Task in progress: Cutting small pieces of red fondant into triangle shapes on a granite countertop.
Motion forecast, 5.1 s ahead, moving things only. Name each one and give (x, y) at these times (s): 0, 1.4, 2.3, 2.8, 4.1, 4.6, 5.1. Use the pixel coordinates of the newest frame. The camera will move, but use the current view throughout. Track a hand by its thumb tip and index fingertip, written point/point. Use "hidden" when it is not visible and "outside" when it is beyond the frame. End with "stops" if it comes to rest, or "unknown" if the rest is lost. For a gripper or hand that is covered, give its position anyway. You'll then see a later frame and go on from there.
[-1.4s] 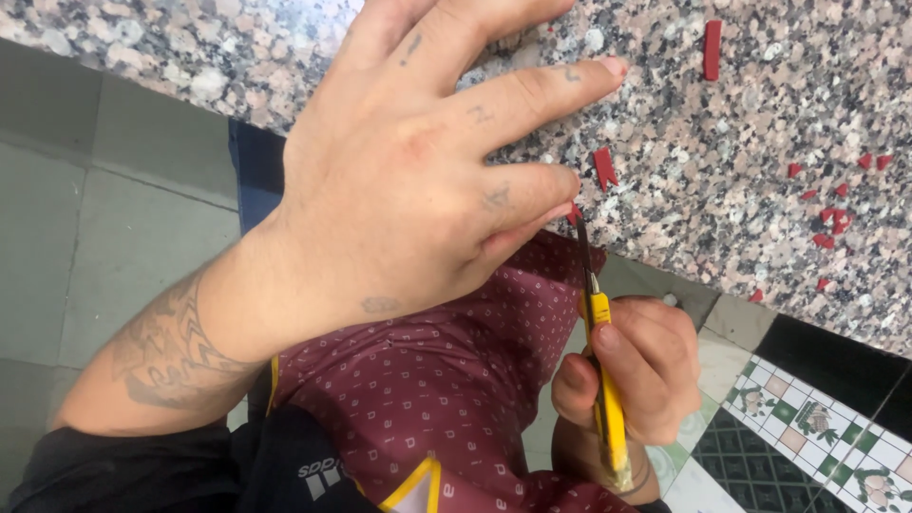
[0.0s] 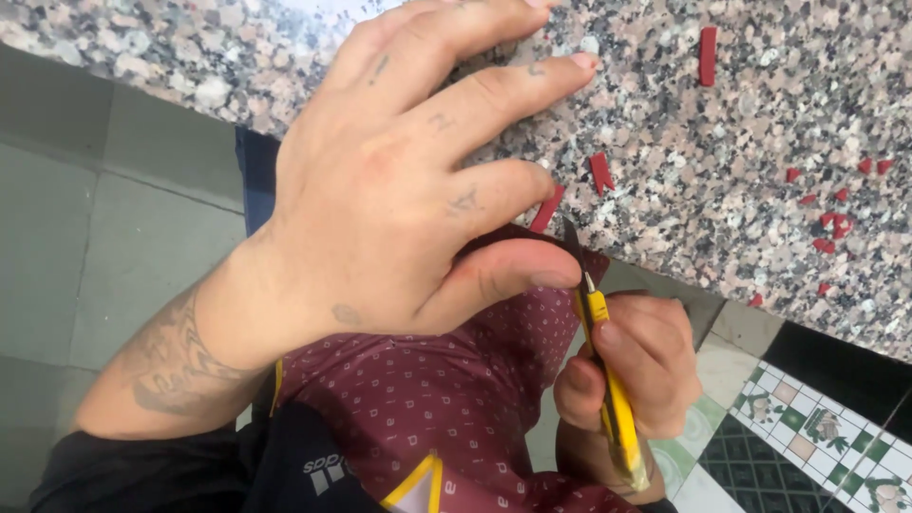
yellow utility knife: (608, 368) (612, 359) (615, 365) (659, 368) outside stops
red fondant strip: (547, 209) (583, 212) (574, 217) (564, 220) (544, 201) (550, 203) (525, 216)
notched red fondant strip: (601, 172) (601, 172) (601, 172) (601, 172) (568, 192) (572, 200) (561, 205)
left hand: (560, 298)/(507, 198) (505, 274)/(556, 199) (495, 272)/(542, 197) (543, 288)/(574, 192) (527, 258)/(528, 193) (430, 207)/(408, 121) (262, 113)/(254, 31)
right hand: (574, 363)/(610, 326) (588, 359)/(618, 326) (585, 352)/(610, 324) (654, 395)/(679, 339) (614, 201)/(587, 170) (635, 176)/(613, 160) (594, 206)/(523, 197)

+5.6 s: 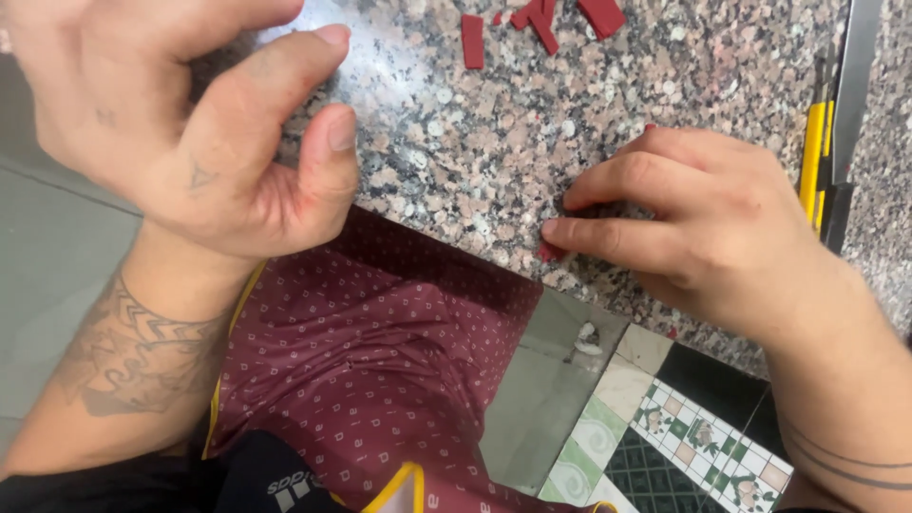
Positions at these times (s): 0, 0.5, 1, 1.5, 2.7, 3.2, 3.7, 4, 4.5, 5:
red fondant strip: (547, 248) (548, 238) (552, 232) (562, 232) (569, 230) (568, 234) (599, 174) outside outside outside
notched red fondant strip: (556, 252) (554, 247) (554, 241) (564, 240) (571, 238) (566, 246) (598, 196) outside outside outside
left hand: (334, 129)/(332, 44) (324, 126)/(331, 62) (325, 128)/(335, 73) (326, 132)/(346, 82) (312, 146)/(346, 104) (312, 151)/(346, 110) (349, 151)/(336, 116) (301, 170)/(278, 40) (301, 197)/(297, 81) (306, 197)/(301, 91)
right hand: (599, 240)/(555, 225) (572, 245)/(570, 218) (568, 242)/(578, 220) (575, 239)/(589, 220) (576, 248)/(592, 204) (582, 241)/(595, 230) (619, 191)/(638, 162) outside outside outside

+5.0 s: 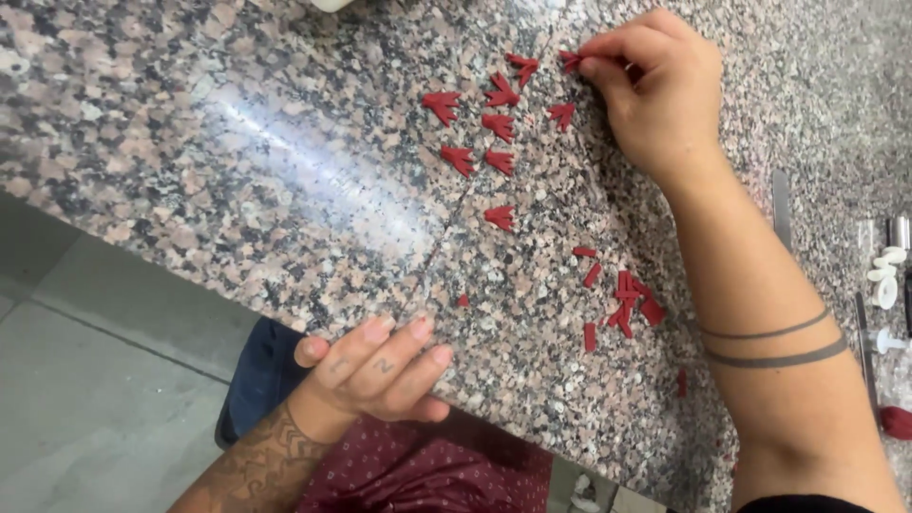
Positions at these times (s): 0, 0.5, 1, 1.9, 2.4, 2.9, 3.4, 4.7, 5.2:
yellow utility knife: (747, 385) (747, 385) (747, 385) outside outside outside outside outside outside
red fondant strip: (569, 57) (620, 81) hidden hidden hidden hidden hidden hidden hidden
notched red fondant strip: (570, 64) (622, 86) hidden hidden hidden hidden hidden hidden hidden
red fondant strip: hidden hidden hidden (850, 483) (729, 383) (685, 346) (717, 490) outside outside
left hand: (443, 413)/(448, 348) (444, 429)/(442, 358) (415, 424)/(395, 337) (770, 475)/(786, 476) (701, 356)/(720, 345) (650, 326)/(666, 315) (678, 478)/(694, 468) (655, 333)/(672, 313) (666, 310)/(677, 292)
right hand: (593, 64)/(591, 54) (764, 162)/(756, 148) (831, 443)/(843, 424) outside outside outside/(682, 511) outside outside outside

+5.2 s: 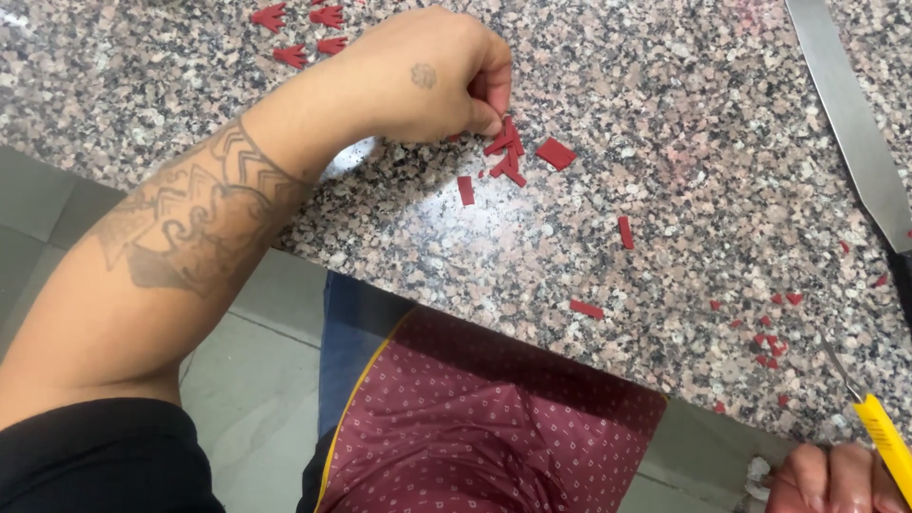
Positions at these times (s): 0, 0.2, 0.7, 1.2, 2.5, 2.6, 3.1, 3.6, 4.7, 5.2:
yellow utility knife: (884, 435) (890, 437) (893, 458) (886, 459) outside outside (747, 488) (703, 478) (612, 456) (611, 457)
red fondant strip: (586, 309) (586, 309) (586, 309) (586, 309) (586, 309) (586, 309) (593, 302) (568, 318) (550, 303) (550, 304)
red fondant strip: (499, 143) (504, 143) (504, 143) (501, 146) (603, 293) (603, 293) (600, 302) (594, 314) stops
left hand: (491, 125)/(488, 105) (493, 100)/(489, 82) (495, 115)/(497, 96) (490, 134)/(499, 111) (580, 268)/(599, 253) (581, 294)/(598, 273) (574, 326)/(573, 307) (553, 338)/(566, 327) (545, 332)/(538, 325) (545, 331)/(543, 323)
right hand: (905, 499)/outside (903, 487)/(896, 512) outside outside outside outside outside/(761, 484) (738, 505)/(716, 461) (590, 466)/(616, 456) (590, 463)/(611, 452)

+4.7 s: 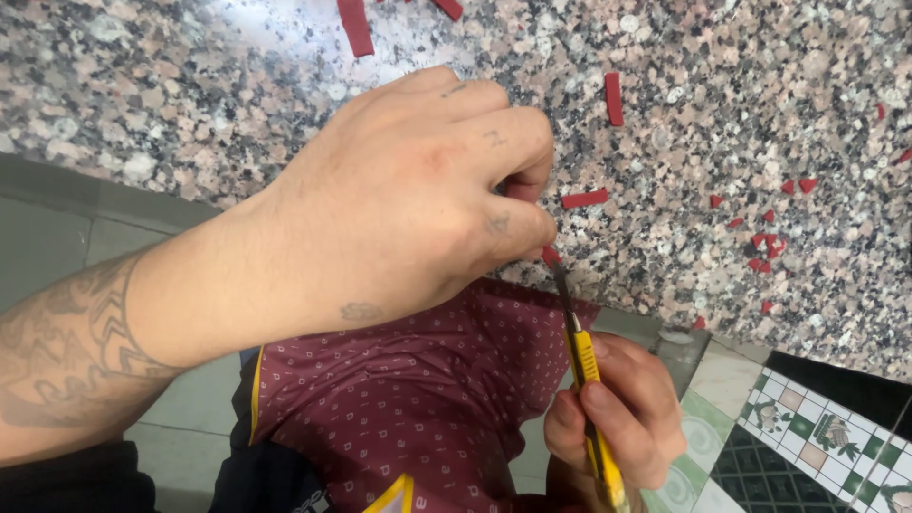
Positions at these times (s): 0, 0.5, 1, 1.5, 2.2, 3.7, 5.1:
yellow utility knife: (589, 385) (587, 384) (587, 390) (593, 375) (603, 389) (594, 380) (675, 396)
left hand: (523, 263)/(511, 250) (521, 260)/(519, 246) (521, 262)/(513, 247) (537, 274)/(541, 247) (527, 259)/(520, 238) (535, 265)/(558, 239) (602, 293)/(611, 226)
right hand: (562, 396)/(595, 385) (560, 389)/(588, 380) (563, 388)/(587, 380) (573, 377)/(602, 370) (580, 386)/(608, 379) (564, 376)/(592, 370) (653, 390)/(682, 364)

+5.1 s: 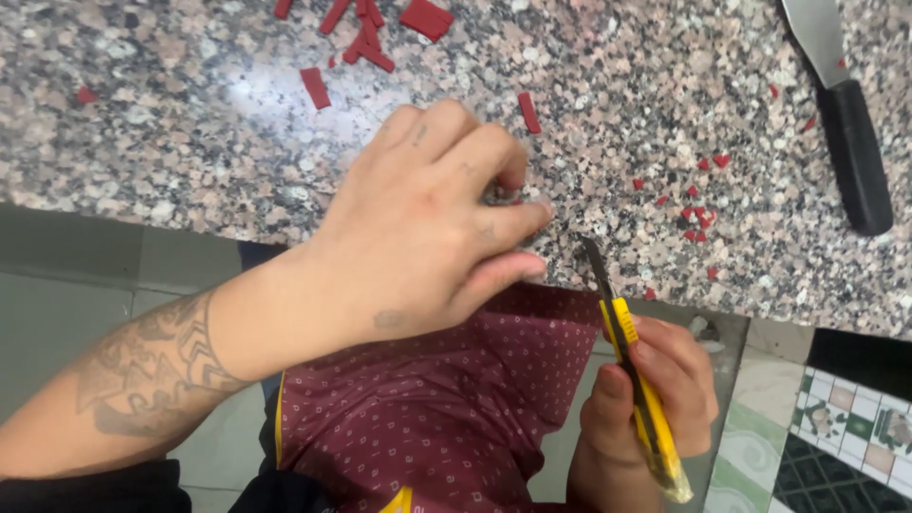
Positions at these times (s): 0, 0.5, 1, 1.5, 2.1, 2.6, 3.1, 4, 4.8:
yellow utility knife: (634, 370) (587, 367) (571, 363) (565, 363) (562, 360) (574, 362) (567, 374) (569, 380) (567, 397)
left hand: (534, 273)/(533, 217) (513, 245)/(528, 215) (514, 238)/(496, 221) (504, 230)/(485, 220) (506, 232)/(487, 221) (492, 225)/(508, 198) (504, 226)/(508, 202) (499, 225)/(495, 223) (506, 229)/(501, 224)
right hand: (612, 366)/(639, 342) (567, 363)/(595, 350) (545, 363)/(574, 352) (538, 363)/(566, 354) (537, 358)/(564, 350) (553, 357)/(582, 347) (542, 373)/(572, 359) (546, 377)/(575, 366) (544, 394)/(568, 381)

